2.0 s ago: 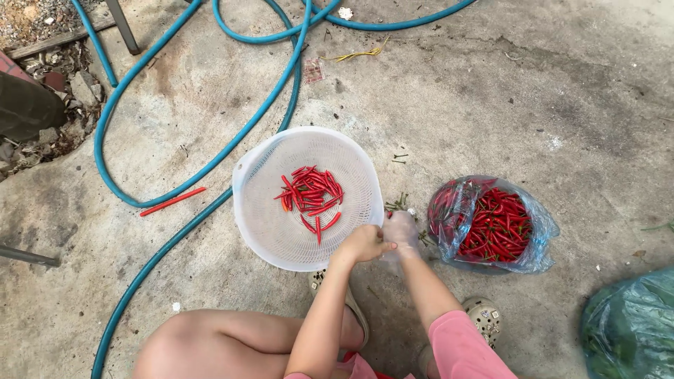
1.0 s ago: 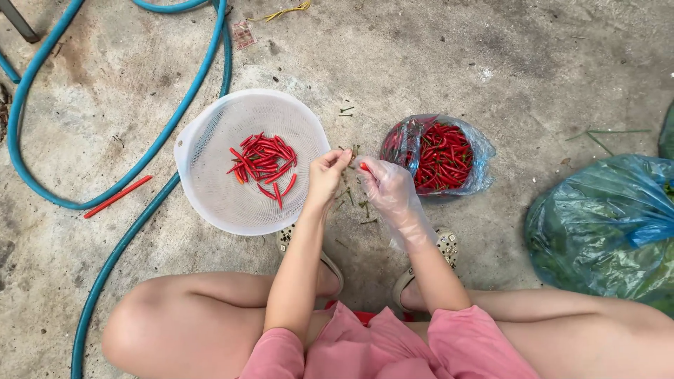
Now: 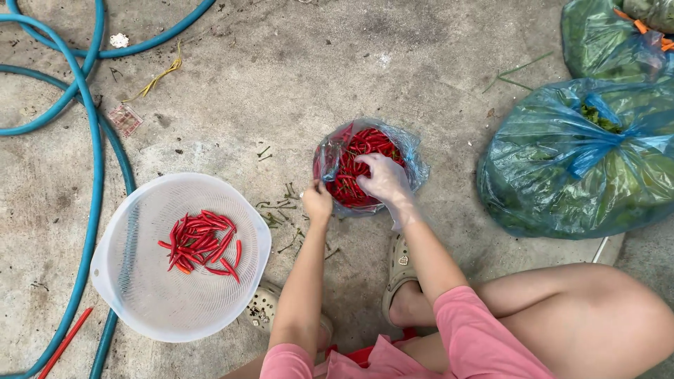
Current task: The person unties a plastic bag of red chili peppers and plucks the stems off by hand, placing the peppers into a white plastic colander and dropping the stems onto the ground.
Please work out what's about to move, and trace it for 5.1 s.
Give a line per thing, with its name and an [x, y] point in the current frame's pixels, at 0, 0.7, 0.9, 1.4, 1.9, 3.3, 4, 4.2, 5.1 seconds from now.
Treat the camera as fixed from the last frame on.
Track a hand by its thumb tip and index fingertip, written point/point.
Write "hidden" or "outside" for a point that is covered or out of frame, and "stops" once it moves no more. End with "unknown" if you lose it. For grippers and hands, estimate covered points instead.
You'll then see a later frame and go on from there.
bunch of red chilies: hidden hidden hidden hidden hidden [358, 158] [384, 134] [391, 135] [400, 139]
left hand: [322, 183]/[315, 178] [342, 176]/[316, 152] [307, 157]/[304, 153] [309, 152]/[311, 160] [308, 148]/[308, 156] [350, 191]/[347, 179] [366, 196]/[360, 190] [365, 216]/[356, 205] [370, 190]/[355, 170]
right hand: [359, 181]/[357, 161] [359, 158]/[350, 151] [357, 164]/[358, 154] [328, 166]/[355, 146] [349, 161]/[360, 141] [359, 174]/[359, 161] [375, 152]/[383, 133] [376, 151]/[384, 137] [379, 159]/[381, 153]

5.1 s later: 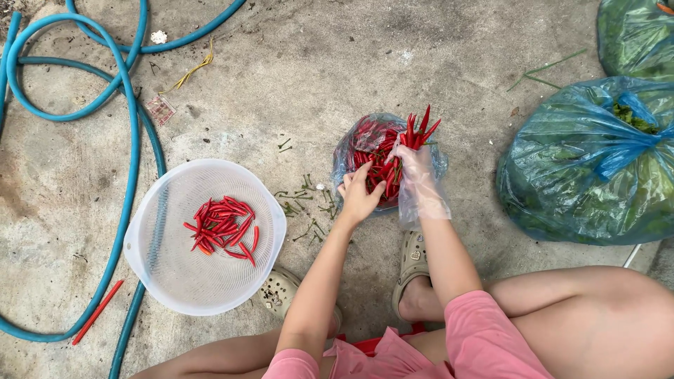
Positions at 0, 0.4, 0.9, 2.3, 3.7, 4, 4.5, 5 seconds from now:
bunch of red chilies: [417, 134] [420, 135] [416, 141] [403, 146] [330, 195] [328, 195] [331, 188] [330, 189]
red chili pepper: hidden hidden hidden hidden hidden [311, 215] [314, 203] [292, 205]
left hand: [384, 183]/[370, 163] [375, 177]/[372, 174] [372, 171]/[370, 171] [376, 165]/[374, 162] [272, 207]/[260, 203] [307, 205]/[308, 203] [288, 203]/[284, 205] [292, 202]/[288, 195]
right hand: [395, 153]/[397, 148] [398, 149]/[399, 145] [392, 149]/[400, 142] [385, 159]/[389, 154] [317, 224]/[323, 195] [318, 223]/[317, 201] [319, 212]/[322, 191] [316, 213]/[320, 195]

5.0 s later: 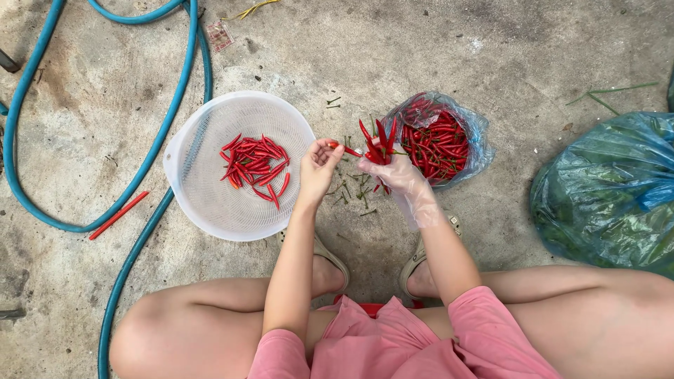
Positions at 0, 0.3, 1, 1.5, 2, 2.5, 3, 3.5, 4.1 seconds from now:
bunch of red chilies: [379, 146] [374, 144] [378, 142] [369, 144] [359, 146] [372, 141] [361, 146] [371, 153] [384, 190]
red chili pepper: [344, 148] [261, 131] stops
red chili pepper: hidden hidden hidden [348, 154] [273, 141] stops
left hand: [342, 148]/[337, 142] [357, 161]/[351, 147] [362, 158]/[359, 162] [350, 159]/[346, 150] [364, 164]/[360, 159] [366, 169]/[351, 165] [371, 166]/[364, 161] [292, 145]/[268, 135] [359, 164]/[362, 171]
right hand: [361, 166]/[366, 151] [354, 157]/[359, 151] [361, 153]/[366, 144] [357, 158]/[358, 144] [352, 161]/[351, 150] [369, 156]/[371, 139] [361, 163]/[365, 145] [350, 171]/[358, 166] [372, 216]/[372, 206]

